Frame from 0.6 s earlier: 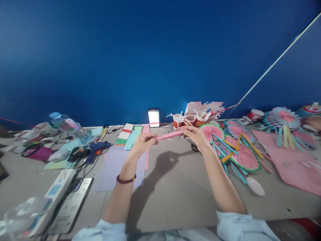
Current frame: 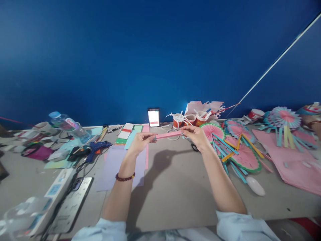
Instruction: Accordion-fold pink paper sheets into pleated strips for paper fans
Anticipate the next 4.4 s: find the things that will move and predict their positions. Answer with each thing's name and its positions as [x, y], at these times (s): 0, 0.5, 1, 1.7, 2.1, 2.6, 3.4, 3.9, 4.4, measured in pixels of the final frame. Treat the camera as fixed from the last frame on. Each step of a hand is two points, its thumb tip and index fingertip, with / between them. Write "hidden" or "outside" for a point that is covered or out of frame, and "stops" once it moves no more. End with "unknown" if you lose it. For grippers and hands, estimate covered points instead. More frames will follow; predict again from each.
pleated pink paper strip: [169, 135] [170, 140] [170, 144] [168, 156] [170, 156] [170, 157] [170, 156] [171, 156] [177, 155]
left hand: [157, 137]/[157, 135] [165, 142]/[167, 143] [166, 145]/[167, 147] [164, 159]/[165, 159] [165, 160]/[167, 158] [162, 160]/[163, 161] [160, 157]/[164, 157] [165, 158]/[164, 157] [174, 156]/[174, 155]
right hand: [181, 131]/[180, 129] [177, 135]/[175, 133] [171, 143]/[171, 145] [174, 159]/[171, 158] [175, 159]/[170, 157] [176, 158]/[174, 159] [176, 156]/[174, 157] [176, 154]/[174, 155] [176, 152]/[176, 152]

